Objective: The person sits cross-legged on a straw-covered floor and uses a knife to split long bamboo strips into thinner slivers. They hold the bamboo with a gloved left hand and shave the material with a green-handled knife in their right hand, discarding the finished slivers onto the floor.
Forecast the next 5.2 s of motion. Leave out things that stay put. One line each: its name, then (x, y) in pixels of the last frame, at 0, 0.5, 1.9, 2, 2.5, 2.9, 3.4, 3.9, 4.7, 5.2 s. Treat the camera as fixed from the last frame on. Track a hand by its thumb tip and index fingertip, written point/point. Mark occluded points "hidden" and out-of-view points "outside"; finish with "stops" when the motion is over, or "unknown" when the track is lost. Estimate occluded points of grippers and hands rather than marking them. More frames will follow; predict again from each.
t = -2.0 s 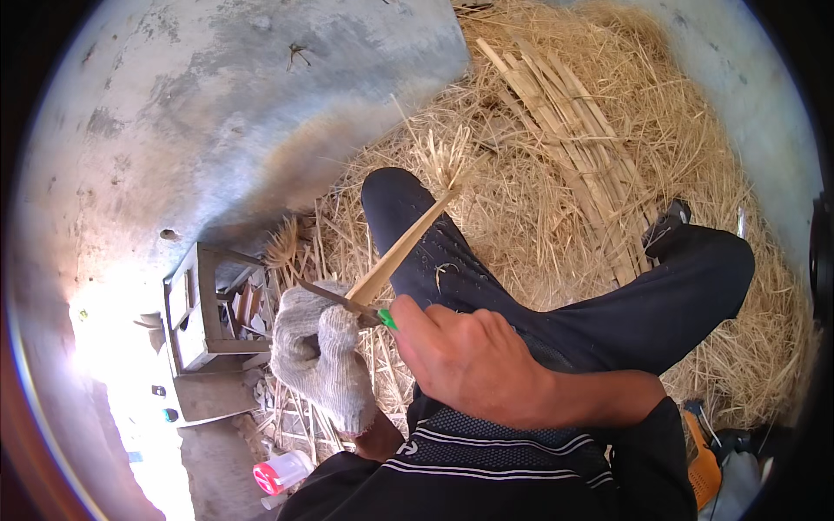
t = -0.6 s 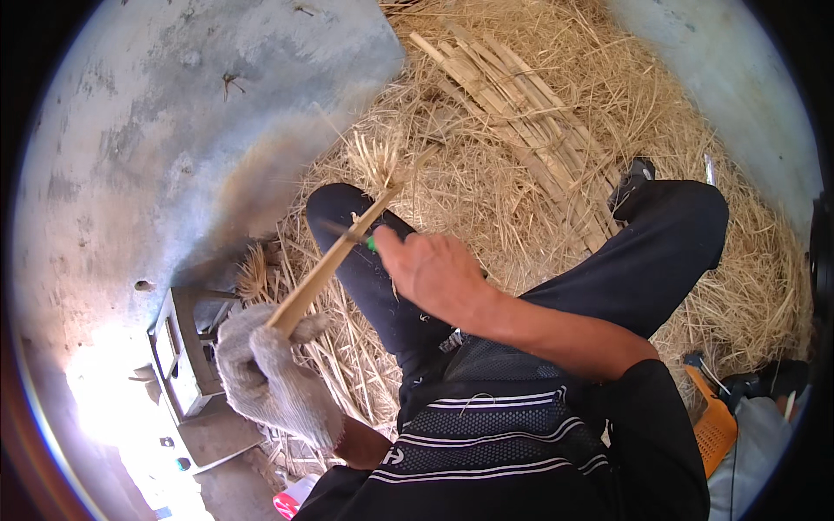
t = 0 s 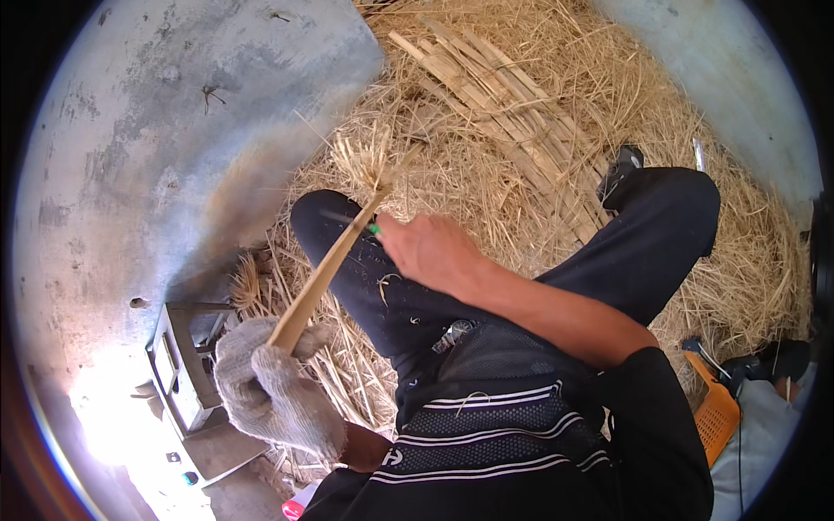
bamboo strip with frayed shavings: (336, 257) (341, 260) (393, 313) (402, 302) (449, 272) (415, 272) (405, 266) (397, 273) (359, 263) (369, 268)
green-handled knife: (371, 228) (404, 197) (450, 235) (487, 244) (596, 220) (496, 342) (447, 351) (439, 354) (424, 313) (420, 385)
left hand: (265, 345)/(274, 346) (276, 343)/(282, 344) (444, 404)/(414, 400) (452, 410)/(424, 406) (495, 433)/(511, 415) (472, 418)/(455, 409) (453, 415)/(441, 403) (441, 402)/(421, 388) (408, 375)/(374, 367) (394, 374)/(365, 370)
right hand: (390, 234)/(399, 229) (422, 196)/(425, 190) (464, 256)/(478, 248) (480, 270)/(491, 259) (578, 236)/(577, 244) (489, 355)/(485, 332) (446, 353)/(451, 339) (432, 352)/(449, 337) (433, 328)/(428, 317) (416, 379)/(423, 365)

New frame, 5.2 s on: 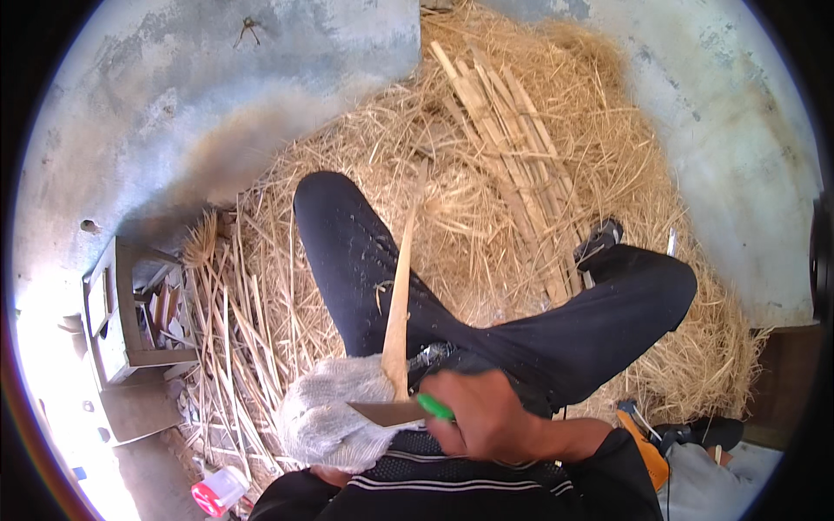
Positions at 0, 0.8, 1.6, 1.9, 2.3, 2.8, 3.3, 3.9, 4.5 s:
bamboo strip with frayed shavings: (401, 280) (397, 288) (407, 276) (404, 281) (381, 285) (403, 299) (401, 279) (406, 266) (388, 265)
green-handled knife: (424, 406) (429, 323) (421, 327) (419, 307) (402, 305) (420, 265) (407, 330) (394, 299) (399, 283)
left hand: (405, 393)/(375, 384) (423, 405)/(381, 389) (413, 388)/(387, 395) (413, 390)/(391, 390) (365, 373)/(341, 373) (407, 377)/(377, 376) (395, 385)/(356, 371) (378, 389)/(351, 368) (349, 383)/(326, 354)
right hand: (417, 400)/(433, 387) (426, 335)/(441, 333) (414, 339)/(425, 335) (414, 324)/(428, 317) (408, 337)/(425, 333) (434, 271)/(445, 265) (410, 337)/(419, 327) (402, 310)/(406, 299) (402, 307)/(416, 303)

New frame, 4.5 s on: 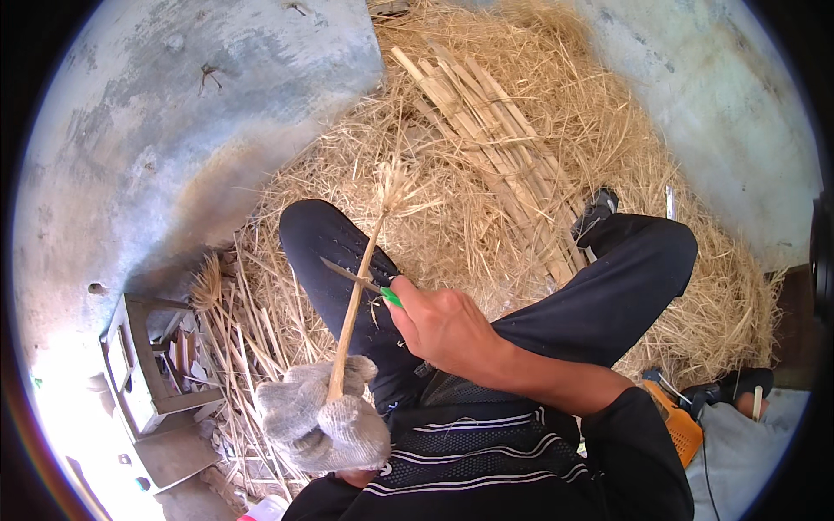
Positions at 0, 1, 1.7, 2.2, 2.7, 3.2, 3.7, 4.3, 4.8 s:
bamboo strip with frayed shavings: (360, 283) (352, 294) (353, 301) (356, 299) (371, 299) (359, 290) (372, 298) (369, 286) (384, 295)
green-handled knife: (386, 293) (377, 343) (393, 294) (433, 245) (384, 310) (396, 263) (397, 269) (394, 284) (419, 241)
left hand: (337, 401)/(320, 375) (325, 389)/(322, 374) (353, 407)/(325, 384) (346, 390)/(326, 386) (360, 394)/(336, 381) (331, 389)/(330, 381) (356, 399)/(346, 387) (358, 388)/(352, 377) (370, 391)/(349, 382)
right hand: (393, 316)/(406, 309) (388, 355)/(398, 346) (390, 301)/(402, 292) (432, 273)/(440, 262) (397, 305)/(412, 300) (397, 285)/(412, 279) (404, 273)/(413, 269) (396, 301)/(408, 294) (421, 255)/(430, 254)

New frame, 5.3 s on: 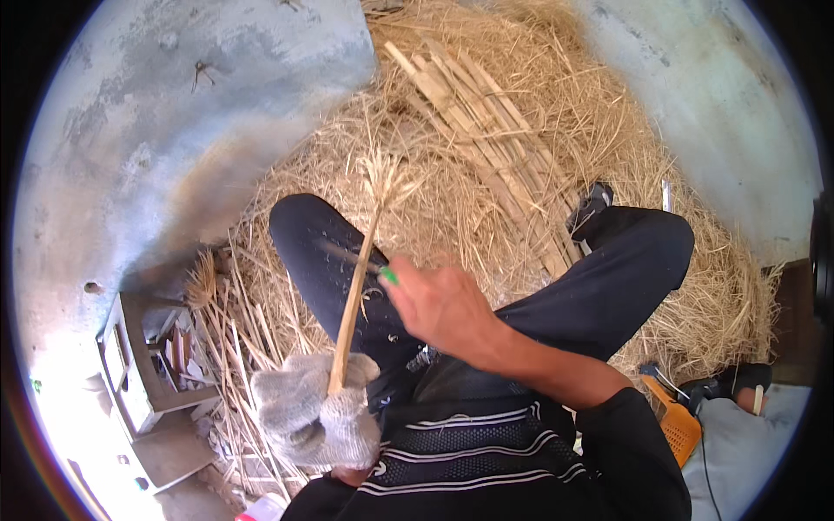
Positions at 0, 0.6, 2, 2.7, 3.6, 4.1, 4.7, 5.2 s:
bamboo strip with frayed shavings: (357, 281) (384, 301) (381, 297) (359, 291) (342, 257) (354, 250) (360, 254) (353, 259)
green-handled knife: (384, 272) (416, 233) (416, 281) (411, 244) (367, 268) (366, 277) (380, 258) (372, 252)
left hand: (349, 390)/(328, 382) (384, 387)/(367, 386) (427, 426)/(389, 399) (391, 419)/(352, 387) (298, 374)/(283, 360) (294, 370)/(277, 352) (313, 376)/(293, 357) (315, 386)/(296, 366)
right hand: (387, 277)/(398, 265) (423, 239)/(429, 237) (416, 296)/(425, 288) (414, 253)/(424, 247) (369, 289)/(384, 282) (377, 290)/(391, 281) (387, 269)/(398, 264) (379, 263)/(394, 258)

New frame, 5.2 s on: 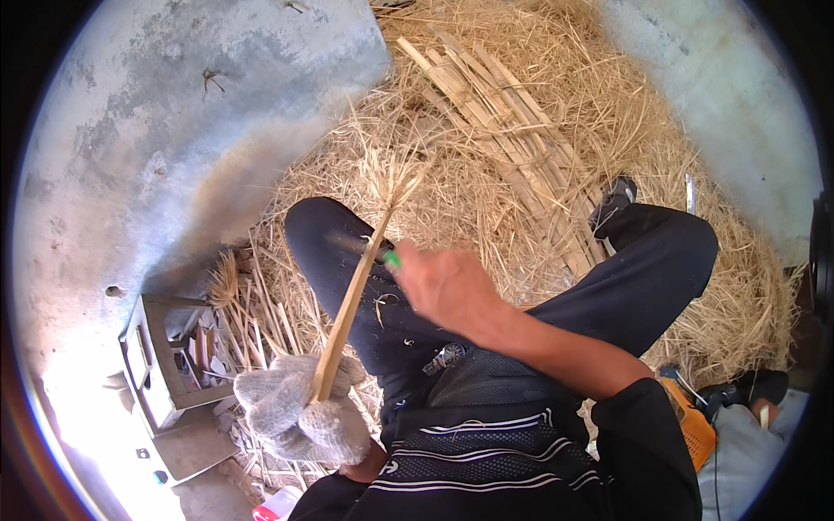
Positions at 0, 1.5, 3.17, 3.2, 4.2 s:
bamboo strip with frayed shavings: (360, 277) (338, 281) (341, 279) (340, 275) (347, 271)
green-handled knife: (388, 258) (410, 243) (377, 264) (396, 241) (407, 234)
left hand: (320, 405)/(304, 382) (300, 408)/(275, 367) (296, 400)/(279, 360) (299, 399)/(280, 358) (298, 392)/(280, 355)
right hand: (395, 270)/(410, 264) (415, 255)/(425, 252) (398, 256)/(411, 251) (400, 251)/(412, 245) (412, 243)/(422, 243)

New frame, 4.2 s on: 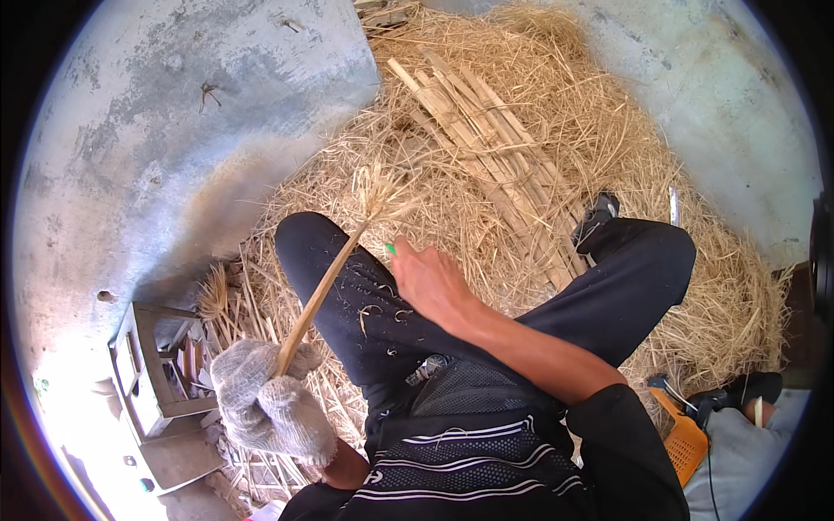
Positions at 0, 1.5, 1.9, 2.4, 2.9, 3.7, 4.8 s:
bamboo strip with frayed shavings: (330, 276) (314, 284) (315, 286) (322, 286) (330, 288) (334, 278) (337, 282)
green-handled knife: (390, 249) (374, 277) (387, 264) (364, 301) (371, 313) (352, 310) (353, 297)
left hand: (281, 384)/(266, 354) (249, 364)/(246, 371) (242, 356)/(245, 362) (278, 375)/(262, 359) (285, 392)/(279, 375) (262, 362)/(264, 354) (281, 370)/(267, 359)
right hand: (394, 258)/(405, 258) (375, 299)/(385, 289) (390, 275)/(402, 270) (364, 299)/(380, 339) (373, 314)/(391, 358) (369, 331)/(378, 319) (367, 309)/(376, 299)

